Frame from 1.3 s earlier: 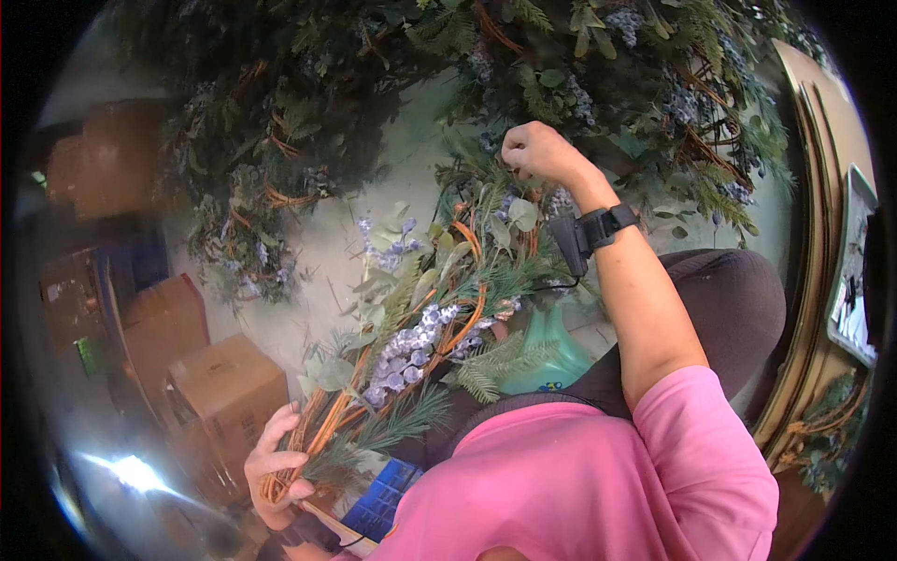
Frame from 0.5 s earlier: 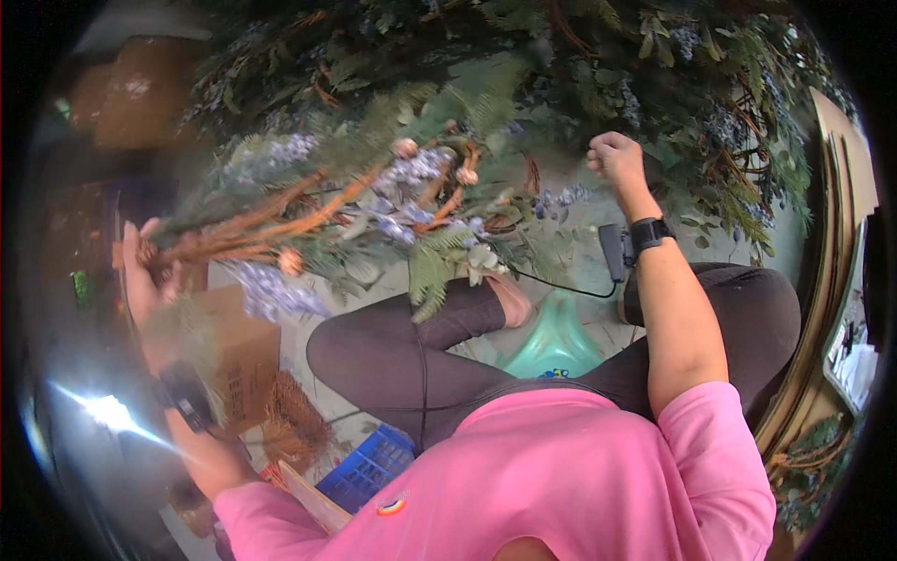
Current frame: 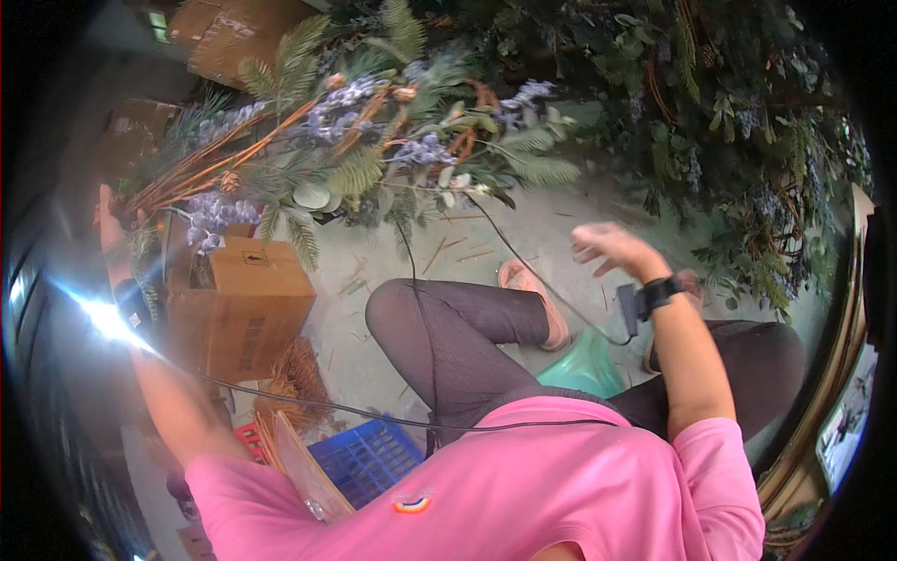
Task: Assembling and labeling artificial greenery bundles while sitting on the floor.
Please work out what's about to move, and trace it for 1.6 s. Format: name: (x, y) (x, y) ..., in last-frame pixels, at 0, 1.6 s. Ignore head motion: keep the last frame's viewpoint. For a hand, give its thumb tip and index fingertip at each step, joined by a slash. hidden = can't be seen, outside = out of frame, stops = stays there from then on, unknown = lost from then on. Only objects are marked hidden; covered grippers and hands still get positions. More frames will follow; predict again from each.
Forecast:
teardrop twig wreath with greenery and blue berries: (343, 147) (378, 216)
left hand: (102, 189)/(121, 193) (176, 353)/(193, 342)
right hand: (578, 230)/(578, 236) (499, 217)/(486, 210)

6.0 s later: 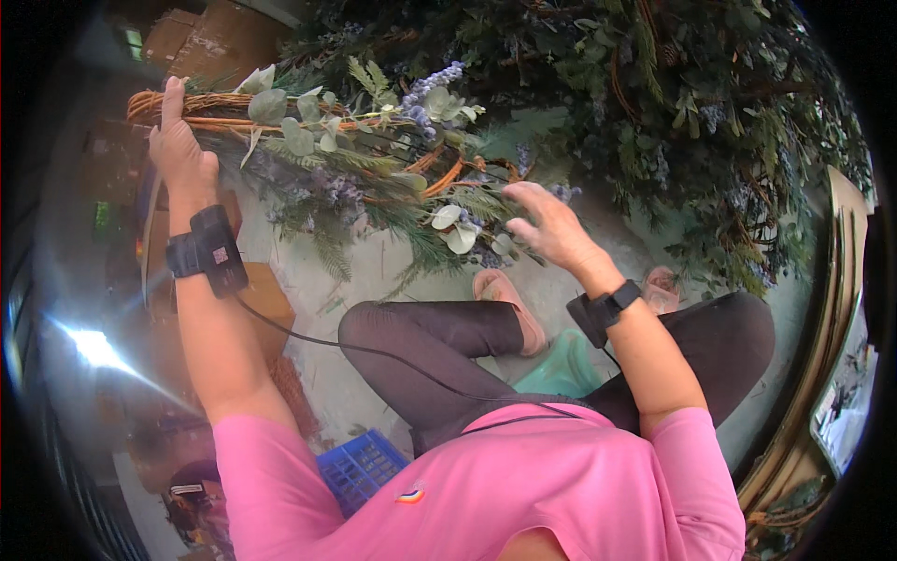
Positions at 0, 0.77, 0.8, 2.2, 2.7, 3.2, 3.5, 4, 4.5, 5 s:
teardrop twig wreath with greenery and blue berries: (357, 161) (418, 186) (418, 187) (289, 221) (353, 242) (334, 218) (336, 211) (333, 202) (333, 208) (336, 215)
left hand: (178, 79)/(179, 83) (294, 85)/(284, 103) (295, 84)/(287, 101) (167, 203)/(176, 216) (241, 189)/(243, 199) (242, 187)/(243, 200) (266, 195)/(256, 194) (279, 196)/(266, 190) (277, 199)/(260, 193) (288, 195)/(260, 193)
right hand: (514, 224)/(510, 194) (544, 182)/(546, 186) (544, 188)/(546, 190) (586, 209)/(582, 207) (591, 222)/(591, 227) (605, 236)/(605, 242) (565, 202)/(571, 211) (318, 200)/(307, 187) (274, 178)/(279, 174) (300, 173)/(301, 168)

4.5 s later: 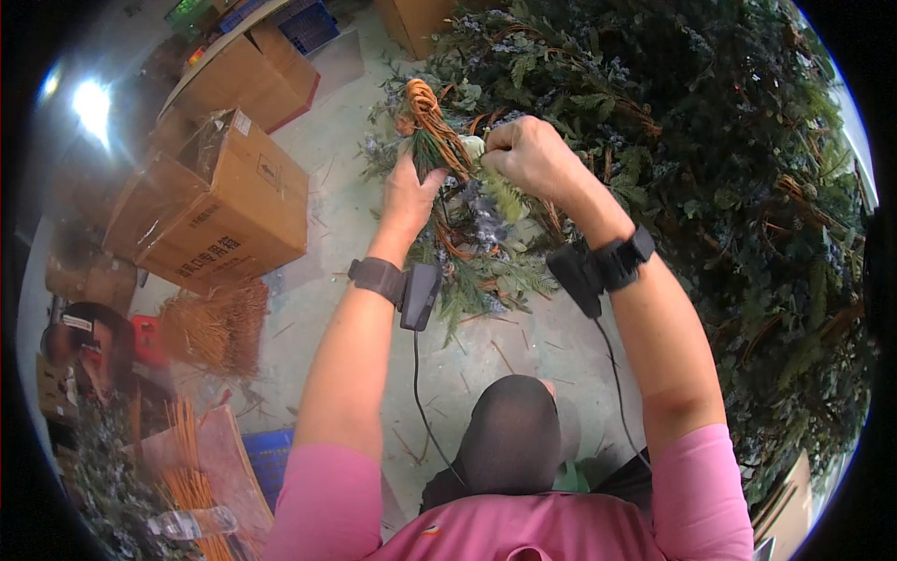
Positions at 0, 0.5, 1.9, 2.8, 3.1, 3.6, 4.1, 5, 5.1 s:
teardrop twig wreath with greenery and pine cones: hidden hidden hidden hidden hidden hidden hidden (734, 421) (707, 449)
left hand: (440, 168)/(423, 140) (468, 183)/(429, 144) (516, 318)/(516, 299) (713, 417)/(716, 407) (699, 431)/(703, 419) (700, 440)/(702, 431) (720, 455)/(723, 444) (700, 549)/(717, 560) (688, 525)/(710, 535)
right hand: (489, 161)/(489, 156) (507, 175)/(507, 167) (783, 491)/(783, 484) outside outside unknown

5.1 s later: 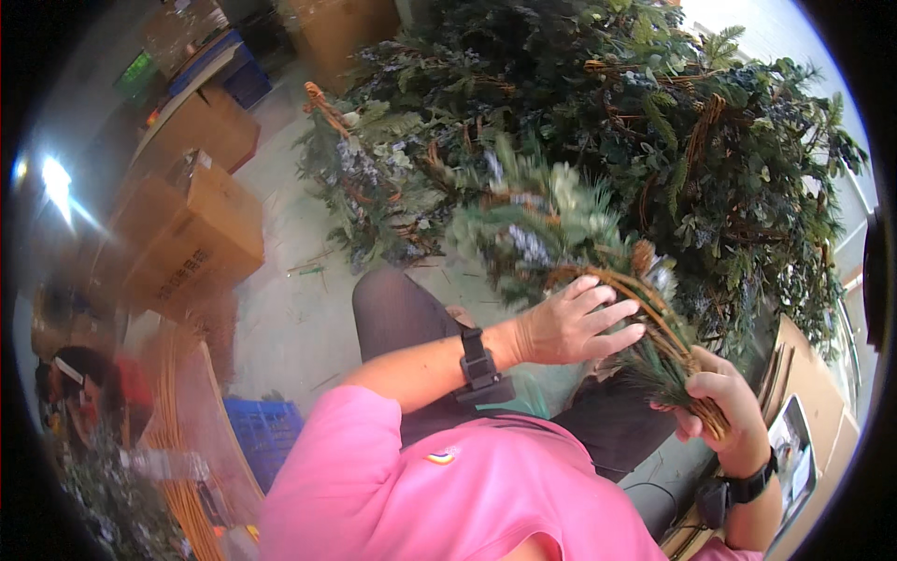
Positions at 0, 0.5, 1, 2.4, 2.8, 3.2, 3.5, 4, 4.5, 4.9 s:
teardrop twig wreath with greenery and pine cones: (582, 259) (607, 188) (575, 211) (586, 203) (561, 197) (591, 217) (566, 249) (552, 250) (539, 246) (540, 237)
metal tray of tags: (790, 460) (790, 460) (790, 460) (790, 460) (790, 460) (790, 460) (790, 460) (772, 487) (769, 500) (768, 500)
left hand: (606, 338)/(637, 332) (579, 166)/(571, 127) (554, 189)/(551, 171) (552, 100)/(553, 93) (500, 80)/(499, 79) (546, 120)/(566, 115) (522, 98)/(534, 98) (506, 93)/(516, 92) (500, 88)/(509, 87) (499, 82)/(507, 82)
right hand: (696, 379)/(672, 359) (717, 149)/(668, 143) (585, 258)/(603, 234) (601, 255)/(598, 257) (588, 252)/(587, 253) (655, 240)/(653, 243) (777, 353)/(773, 347) (715, 512)/(719, 512) (734, 515)/(732, 519) (727, 518)/(727, 521)

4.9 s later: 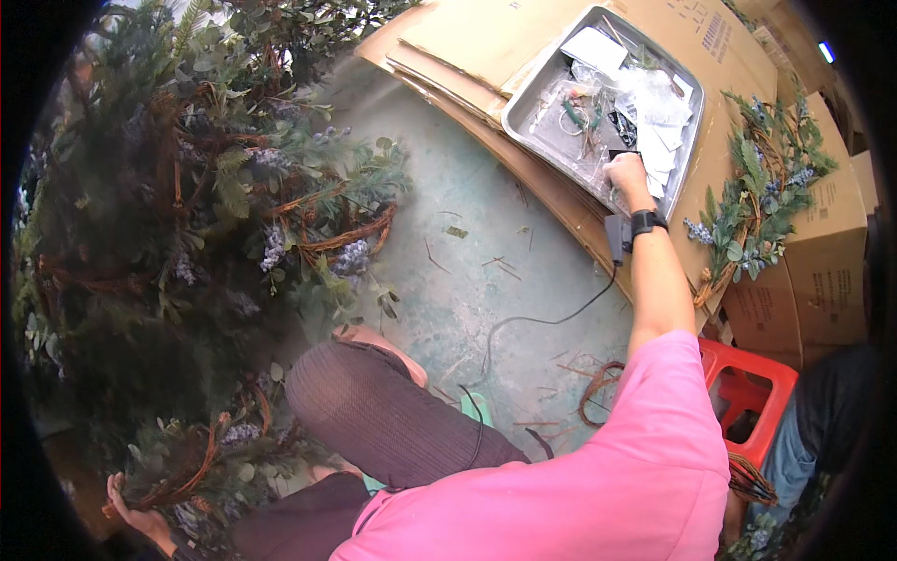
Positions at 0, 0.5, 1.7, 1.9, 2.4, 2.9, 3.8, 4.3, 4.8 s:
teardrop twig wreath with greenery and pine cones: (217, 456) (219, 462) (224, 456) (223, 450) (182, 473) stops
black hang tag with string: (624, 157) (624, 157) (647, 161) (659, 146) (283, 433) (235, 485) (239, 493) (239, 491) (208, 468)
left hand: (111, 490)/(107, 472) (113, 494)/(108, 476) (115, 489)/(111, 472) (118, 498)/(111, 477) (228, 484)/(202, 465) (212, 492)/(218, 488) (213, 478)/(232, 484) (231, 483)/(230, 475) (213, 495)/(215, 495)
right hand: (608, 169)/(612, 168) (646, 167)/(644, 161) (669, 156)/(671, 161) (675, 153)/(676, 158) (288, 398)/(297, 405) (227, 461)/(231, 462) (217, 469)/(224, 469) (224, 482)/(228, 482) (225, 484)/(222, 481)

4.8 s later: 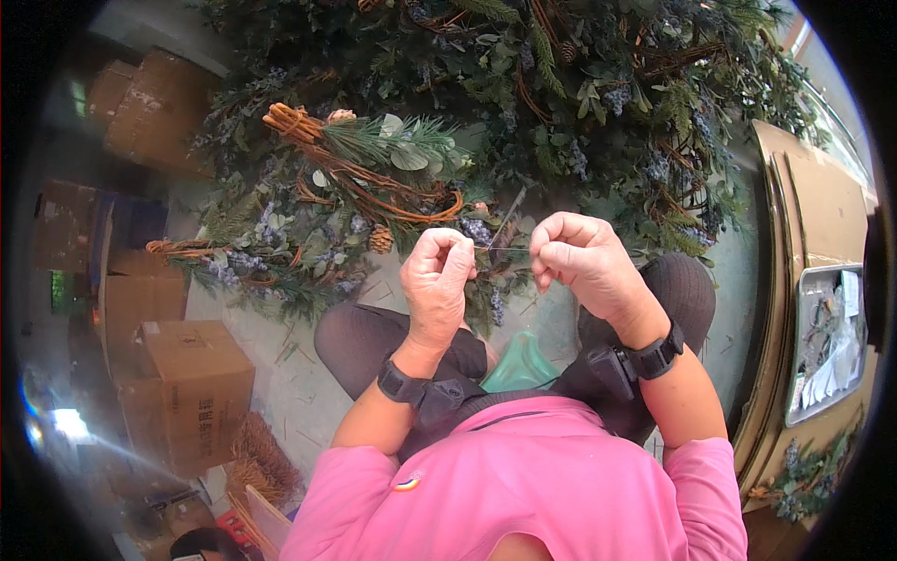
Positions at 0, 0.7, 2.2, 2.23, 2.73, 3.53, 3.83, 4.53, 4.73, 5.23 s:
black hang tag with string: (505, 222) (521, 316) (518, 231) (517, 230) (512, 221) hidden hidden hidden hidden hidden
left hand: (470, 243)/(470, 244) (483, 273)/(482, 270) (427, 246)/(426, 205) (427, 245)/(427, 204) (429, 240)/(430, 207) (428, 225)/(428, 213) (432, 221)/(428, 211) (427, 212)/(431, 200) (425, 227)/(430, 208) (427, 226)/(436, 188)
right hand: (541, 254)/(533, 248) (494, 271)/(491, 278) (461, 213)/(463, 215) (459, 211)/(463, 213) (457, 216)/(456, 215) (442, 211)/(442, 207) stops

